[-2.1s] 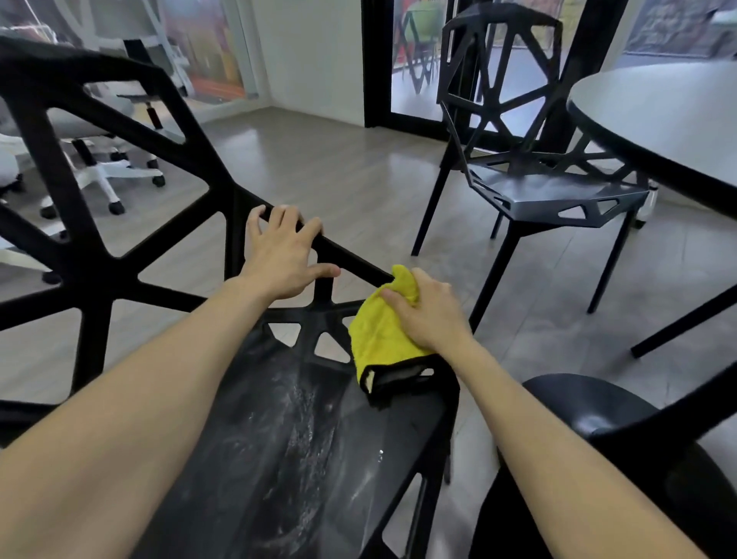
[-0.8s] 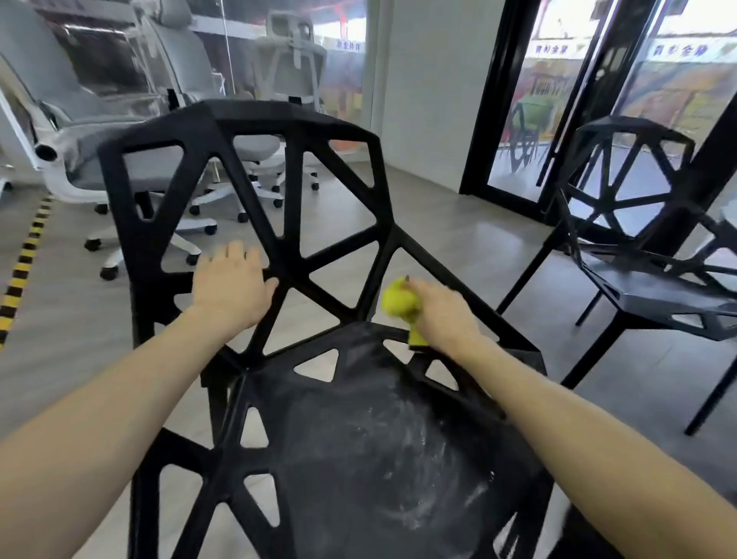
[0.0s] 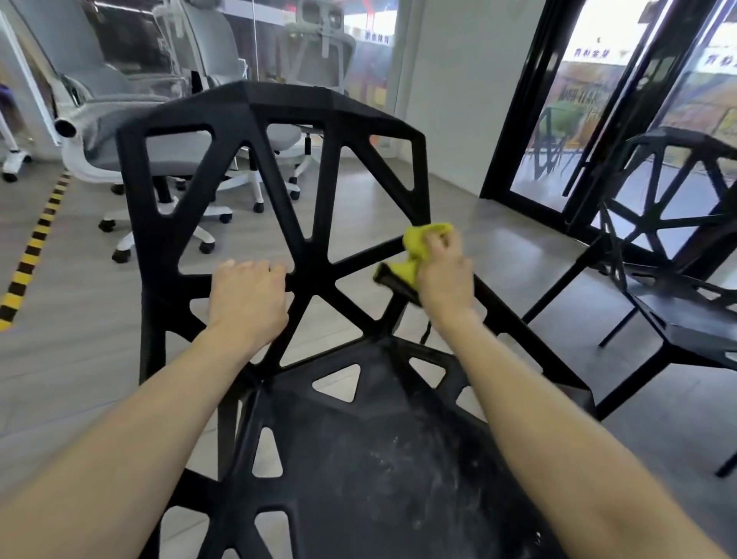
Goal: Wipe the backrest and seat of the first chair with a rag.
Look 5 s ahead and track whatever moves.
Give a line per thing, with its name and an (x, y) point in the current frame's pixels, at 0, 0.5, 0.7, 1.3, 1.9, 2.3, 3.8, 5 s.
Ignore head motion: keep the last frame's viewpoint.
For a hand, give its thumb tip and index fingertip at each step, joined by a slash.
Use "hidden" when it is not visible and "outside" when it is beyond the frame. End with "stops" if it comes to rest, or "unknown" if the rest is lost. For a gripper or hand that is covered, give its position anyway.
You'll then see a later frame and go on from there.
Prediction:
yellow rag with black trim: (412, 258) (349, 258) (330, 293) (348, 310) (387, 303) (390, 333) (386, 343) (367, 343)
left hand: (269, 291)/(274, 282) (264, 300)/(273, 287) (265, 293)/(273, 283) (260, 295)/(272, 288) (262, 289)/(273, 286) (263, 288)/(272, 285) (284, 294)/(266, 284) (267, 301)/(273, 281)
right hand: (433, 266)/(426, 247) (362, 281)/(350, 251) (344, 319)/(325, 301) (365, 346)/(332, 327) (410, 315)/(388, 301) (399, 357)/(391, 347) (381, 371)/(374, 342) (381, 362)/(367, 344)

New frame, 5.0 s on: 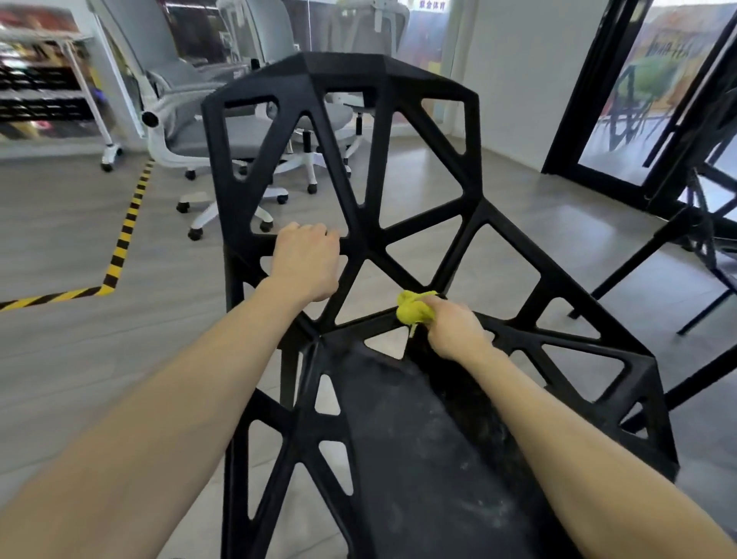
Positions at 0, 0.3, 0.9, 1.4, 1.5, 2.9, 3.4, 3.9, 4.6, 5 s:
yellow rag with black trim: (416, 309) (385, 325) (339, 373) (369, 262) (367, 248) (334, 305) (331, 323) (362, 319) (479, 305) (539, 282)
left hand: (323, 264)/(328, 246) (316, 262)/(325, 242) (250, 262)/(233, 213) (252, 266)/(242, 221) (253, 263)/(243, 221) (241, 252)/(243, 218) (242, 255)/(243, 219) (244, 272)/(240, 220) (452, 323)/(418, 268) (501, 260)/(496, 256)
right hand: (428, 327)/(416, 310) (396, 344)/(386, 330) (333, 390)/(338, 365) (388, 248)/(387, 233) (379, 254)/(378, 238) (347, 311)/(326, 301) (353, 355)/(321, 336) (389, 350)/(358, 321) (504, 319)/(507, 254) (567, 297)/(620, 249)

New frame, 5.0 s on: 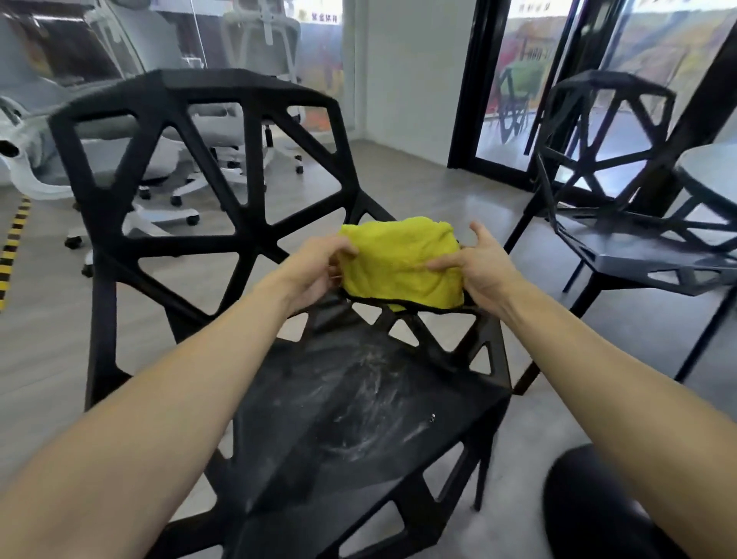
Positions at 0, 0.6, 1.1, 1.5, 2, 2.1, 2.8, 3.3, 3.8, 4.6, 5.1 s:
yellow rag with black trim: (401, 264) (359, 250) (377, 333) (403, 358) (375, 416) (372, 429) (407, 429) (369, 459) (342, 365) (251, 495) (250, 457)
left hand: (361, 249)/(362, 247) (321, 224)/(320, 221) (291, 324)/(291, 313) (294, 345)/(304, 336) (292, 369)/(302, 338) (292, 370)/(302, 338) (291, 431)/(291, 360) (179, 447)/(164, 441) (102, 435)/(133, 406) (88, 432)/(66, 353) (83, 432)/(60, 355)
right hand: (420, 273)/(467, 226) (397, 242)/(404, 231) (346, 322)/(341, 310) (375, 383)/(372, 346) (329, 428)/(337, 368) (328, 445)/(336, 382) (347, 413)/(365, 367) (314, 448)/(315, 392) (299, 366)/(318, 327) (186, 522)/(174, 447) (194, 474)/(204, 410)

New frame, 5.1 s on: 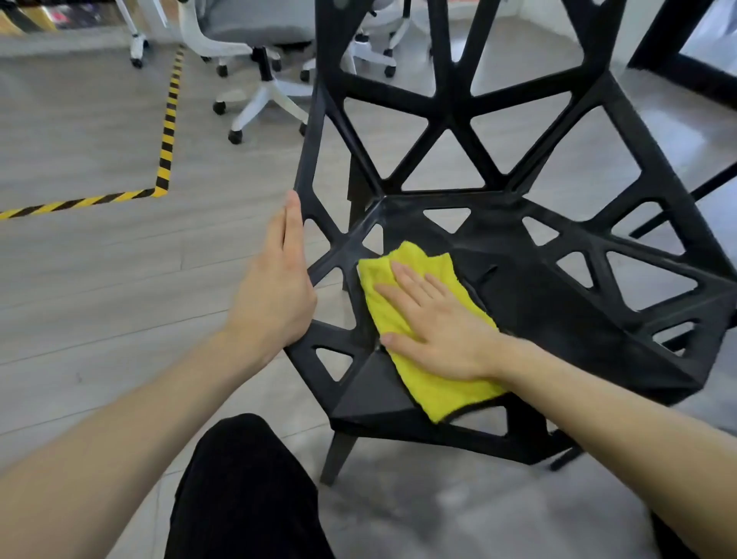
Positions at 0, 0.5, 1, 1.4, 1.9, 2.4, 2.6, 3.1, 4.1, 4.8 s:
yellow rag with black trim: (428, 331) (414, 254) (424, 236) (416, 269) (395, 261) (341, 220) (385, 260) (369, 176) (358, 224) (417, 230)
right hand: (387, 330)/(383, 279) (380, 249)/(387, 220) (390, 228)/(402, 199) (384, 273)/(378, 233) (365, 253)/(360, 220) (335, 227)/(311, 182) (389, 253)/(353, 219) (373, 149)/(361, 114) (348, 264)/(336, 237) (400, 251)/(409, 219)

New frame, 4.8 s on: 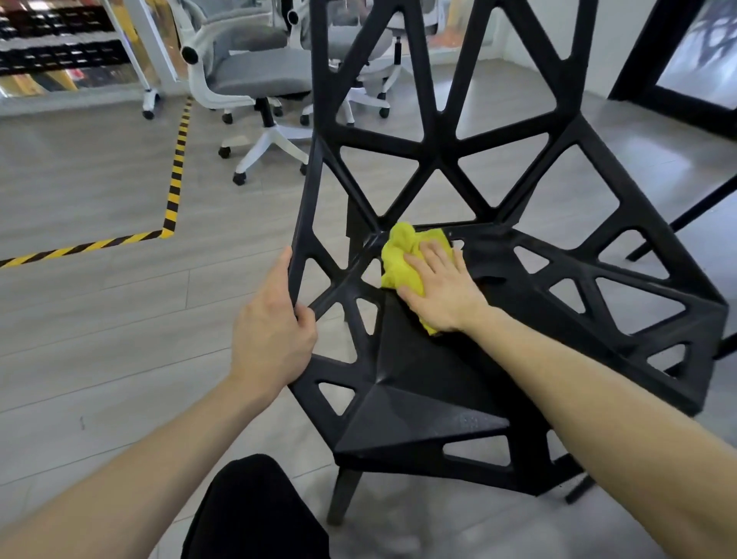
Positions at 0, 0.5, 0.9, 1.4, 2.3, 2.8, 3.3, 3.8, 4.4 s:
yellow rag with black trim: (413, 267) (508, 274) (447, 253) (432, 250) (419, 370) (413, 387) (388, 399) (391, 398) (411, 329)
left hand: (297, 304)/(288, 247) (338, 319)/(327, 317) (340, 325)/(326, 329) (338, 325)/(325, 334) (337, 317)/(325, 326) (330, 316)/(321, 323) (329, 318)/(321, 326) (321, 333)/(309, 354) (322, 338)/(310, 356)
right hand: (397, 288)/(405, 257) (478, 288)/(501, 257) (435, 266)/(438, 238) (422, 261)/(423, 237) (399, 381)/(381, 333) (387, 399)/(386, 346) (333, 415)/(362, 361) (355, 408)/(381, 366) (379, 322)/(400, 300)

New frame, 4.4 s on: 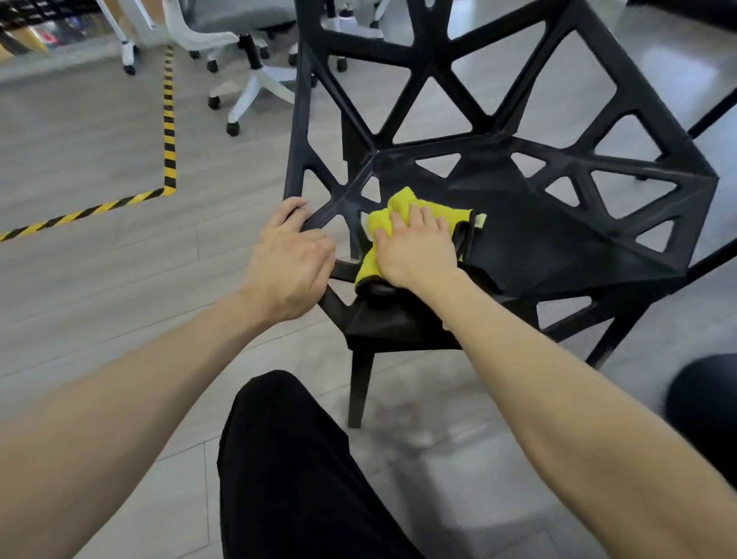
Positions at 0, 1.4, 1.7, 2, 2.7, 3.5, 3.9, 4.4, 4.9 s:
yellow rag with black trim: (412, 239) (483, 312) (629, 262) (572, 279) (598, 201) (569, 193) (534, 194) (511, 202) (423, 209)
left hand: (328, 247)/(318, 266) (429, 255)/(429, 251) (523, 251)/(507, 198) (541, 254)/(504, 205) (545, 257)/(515, 202) (512, 235)/(474, 183) (513, 235)/(474, 183) (398, 234)/(377, 235) (331, 195)/(324, 134)
right hand: (381, 232)/(401, 214) (442, 321)/(461, 280) (608, 246)/(636, 226) (535, 281)/(556, 247) (574, 191)/(585, 170) (534, 193)/(540, 168) (497, 202)/(507, 168) (470, 213)/(487, 181) (404, 207)/(404, 180)

